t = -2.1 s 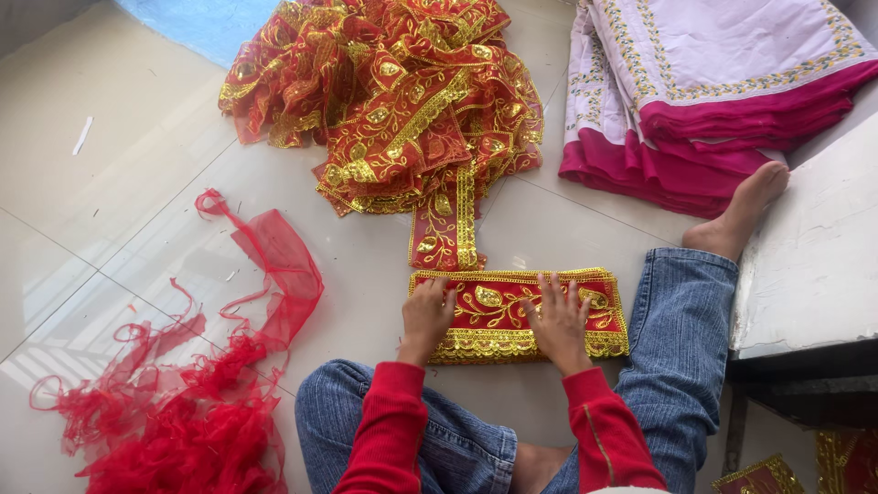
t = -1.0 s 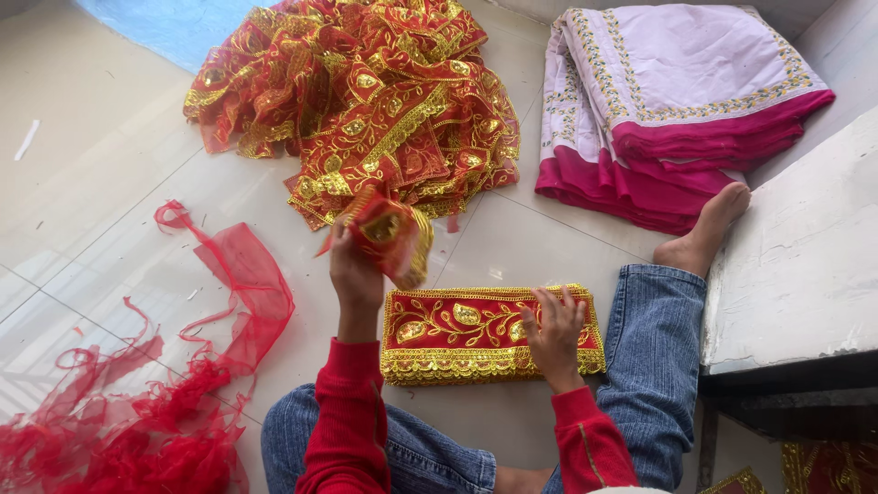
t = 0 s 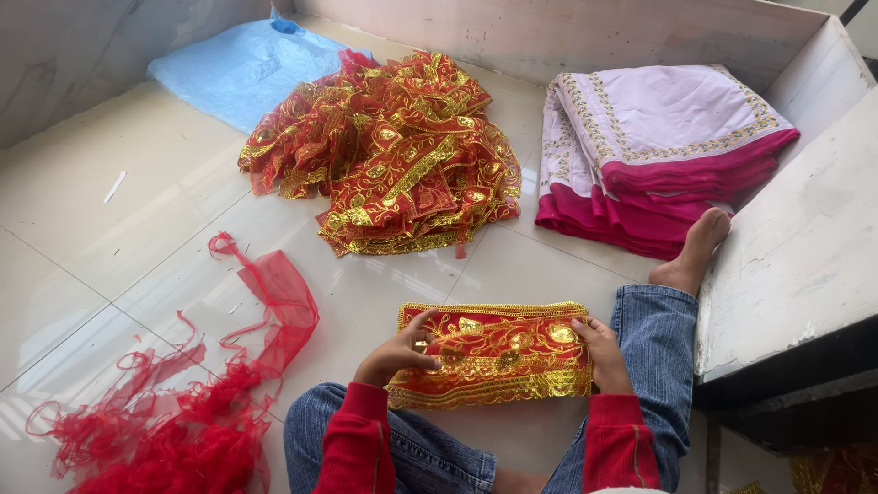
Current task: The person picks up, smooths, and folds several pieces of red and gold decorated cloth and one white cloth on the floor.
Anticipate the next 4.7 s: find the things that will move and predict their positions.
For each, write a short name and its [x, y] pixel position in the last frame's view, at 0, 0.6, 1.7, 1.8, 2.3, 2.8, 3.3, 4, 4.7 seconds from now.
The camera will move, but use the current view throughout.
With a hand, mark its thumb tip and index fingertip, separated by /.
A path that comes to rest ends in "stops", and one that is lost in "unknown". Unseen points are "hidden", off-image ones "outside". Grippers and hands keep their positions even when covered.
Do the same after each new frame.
red and gold embroidered cloth strip: hidden hidden hidden hidden hidden hidden [402, 221] [372, 209] [479, 313]
left hand: [438, 365]/[437, 309] [422, 363]/[436, 320] [409, 345]/[422, 310] [422, 343]/[439, 318] [467, 357]/[451, 321] [470, 358]/[451, 323] [467, 344]/[450, 319] [439, 316]/[430, 297] [405, 320]/[445, 297]
right hand: [576, 319]/[571, 316] [584, 325]/[583, 322] [579, 339]/[588, 303] [579, 337]/[587, 302] [585, 338]/[596, 309] [509, 353]/[526, 326] [419, 223]/[432, 206] [382, 205]/[389, 198] [520, 298]/[540, 291]

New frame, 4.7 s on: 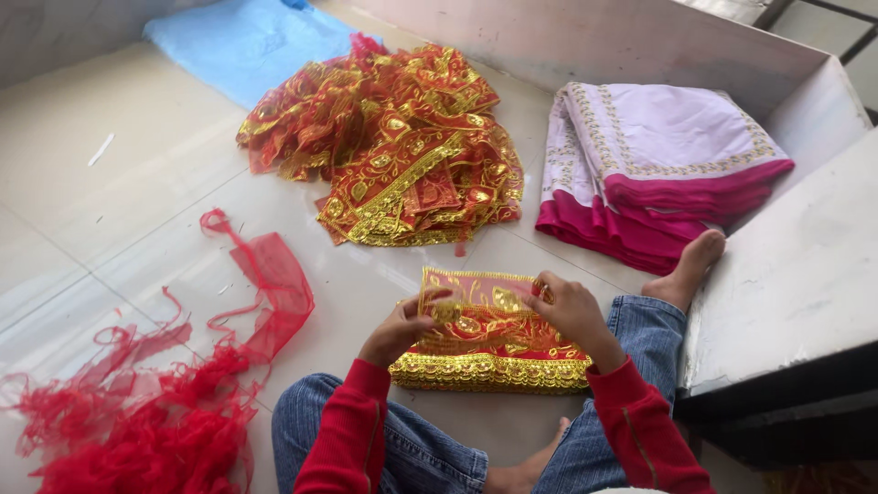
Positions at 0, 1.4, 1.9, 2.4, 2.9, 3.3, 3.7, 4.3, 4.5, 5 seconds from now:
red and gold embroidered cloth strip: [483, 309] [502, 334] [501, 339] [487, 358] stops
red and gold embroidered cloth strip: hidden [439, 192] [439, 192] [439, 192] [439, 192] [449, 180] [525, 195] [522, 237] [502, 250] [454, 310]
left hand: [409, 310]/[449, 290] [418, 343]/[418, 286] [429, 353]/[413, 308] [469, 356]/[467, 325] [472, 335]/[460, 307] [420, 288]/[413, 273] [531, 246]/[486, 200] [451, 162]/[457, 143] [394, 190]/[404, 167] [316, 294]/[333, 268]
right hand: [522, 297]/[541, 292] [582, 310]/[593, 296] [577, 329]/[585, 293] [532, 333]/[535, 323] [455, 224]/[452, 206] [474, 172]/[469, 169] [581, 145]/[570, 136] [578, 305]/[535, 301] [596, 341]/[539, 350] [572, 296]/[525, 349]

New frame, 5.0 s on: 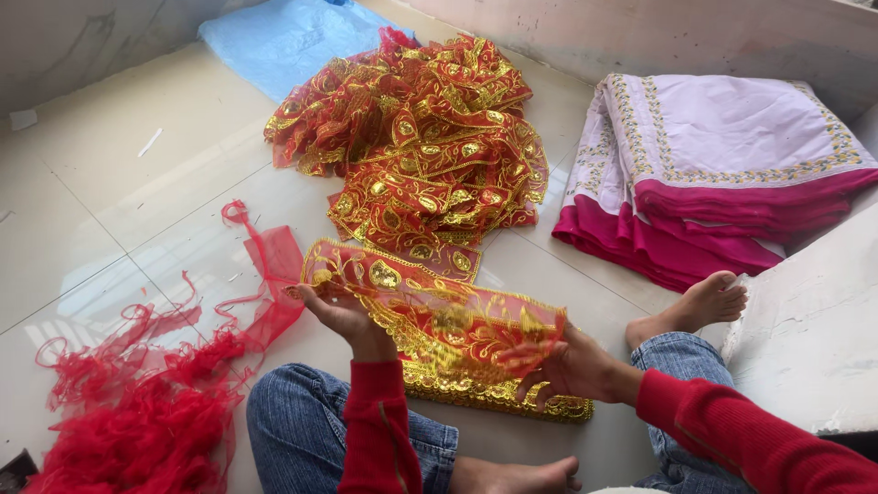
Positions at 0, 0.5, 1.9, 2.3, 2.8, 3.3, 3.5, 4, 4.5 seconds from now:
red and gold embroidered cloth strip: [436, 316] [445, 307] [494, 352] stops
red and gold embroidered cloth strip: [418, 250] [418, 250] [418, 250] [418, 250] [418, 250] [418, 250] [424, 255] [399, 222] [435, 264]
left hand: [302, 293]/[321, 270] [354, 298]/[360, 272] [386, 334]/[381, 322] [384, 333]/[378, 322] [405, 283]/[403, 275] [405, 283]/[397, 264] [401, 281]/[397, 278] [404, 217]/[400, 222] [378, 295]/[385, 291]
right hand: [555, 310]/[502, 361] [554, 338]/[550, 334] [582, 367]/[598, 352] [579, 371]/[600, 359] [599, 337]/[614, 307] [605, 338]/[617, 318] [605, 337]/[618, 321] [502, 296]/[502, 297] [485, 289]/[488, 272]

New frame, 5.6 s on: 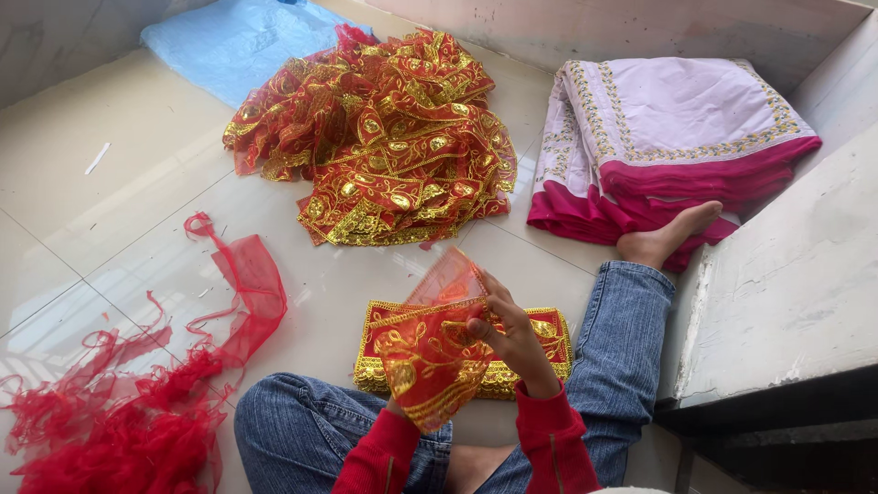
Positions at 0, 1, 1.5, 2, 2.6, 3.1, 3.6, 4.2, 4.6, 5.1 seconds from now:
red and gold embroidered cloth strip: [432, 343] [444, 347] [467, 342] [472, 345] [472, 349] stops
left hand: [413, 317]/[446, 306] [369, 321]/[369, 330] [396, 333]/[360, 288] [386, 329]/[387, 287] [421, 336]/[426, 316] [459, 349]/[440, 316] [448, 343]/[426, 314] [457, 352]/[428, 315] [484, 357]/[460, 317] [484, 352]/[458, 311]
right hand: [470, 323]/[470, 314] [514, 309]/[499, 308] [549, 312]/[559, 315] [556, 318]/[572, 318] [548, 321]/[566, 315] [522, 318]/[542, 302] [469, 358]/[495, 325] [483, 351]/[520, 322] [483, 355]/[518, 323] [485, 347]/[521, 315]

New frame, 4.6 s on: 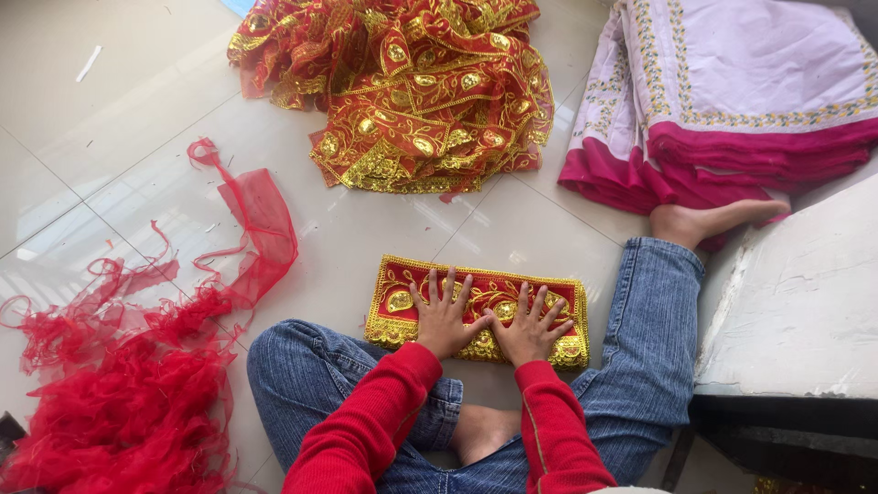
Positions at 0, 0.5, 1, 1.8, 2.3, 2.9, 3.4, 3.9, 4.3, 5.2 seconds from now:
red and gold embroidered cloth strip: hidden hidden hidden [407, 157] [398, 137] [533, 291] [492, 310] [494, 307] [493, 307] [478, 317]
left hand: [489, 319]/[467, 275] [490, 314]/[465, 268] [453, 266]/[436, 236] [436, 245]/[422, 229] [423, 239]/[414, 220] [359, 248]/[418, 225] [397, 289]/[395, 264] [401, 282]/[394, 263] [393, 285]/[389, 260] [397, 241]/[385, 242]
right hand: [487, 314]/[527, 284] [490, 307]/[531, 277] [473, 239]/[495, 216] [428, 162]/[438, 160] [469, 119]/[484, 120] [672, 258]/[689, 236] [590, 293]/[598, 278] [585, 301]/[597, 294] [549, 300]/[568, 282] [427, 168]/[432, 169]

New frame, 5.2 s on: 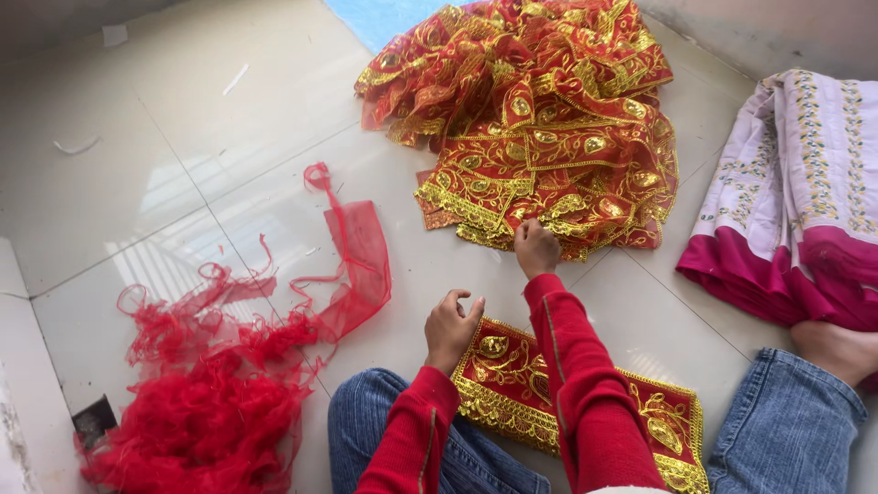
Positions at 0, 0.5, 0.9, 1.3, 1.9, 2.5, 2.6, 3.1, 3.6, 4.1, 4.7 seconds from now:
red and gold embroidered cloth strip: [528, 213] [532, 204] [549, 228] [627, 349] outside outside outside [603, 431] [586, 365] [552, 392] [557, 392]
left hand: [480, 302]/[466, 298] [487, 293]/[481, 293] [508, 307]/[510, 300] [512, 332]/[517, 293] [545, 399]/[564, 349] outside outside [602, 321]/[590, 331] [513, 306]/[498, 265] [461, 359]/[437, 314] [454, 346]/[442, 343]
right hand: [519, 224]/[523, 225] [531, 220]/[533, 216] [643, 223]/[643, 213] [770, 301]/[768, 287] [872, 434]/[832, 411] outside outside/[794, 460] outside/[588, 444] [681, 413]/[678, 386] [665, 390]/[664, 391] [655, 416]/[683, 394]

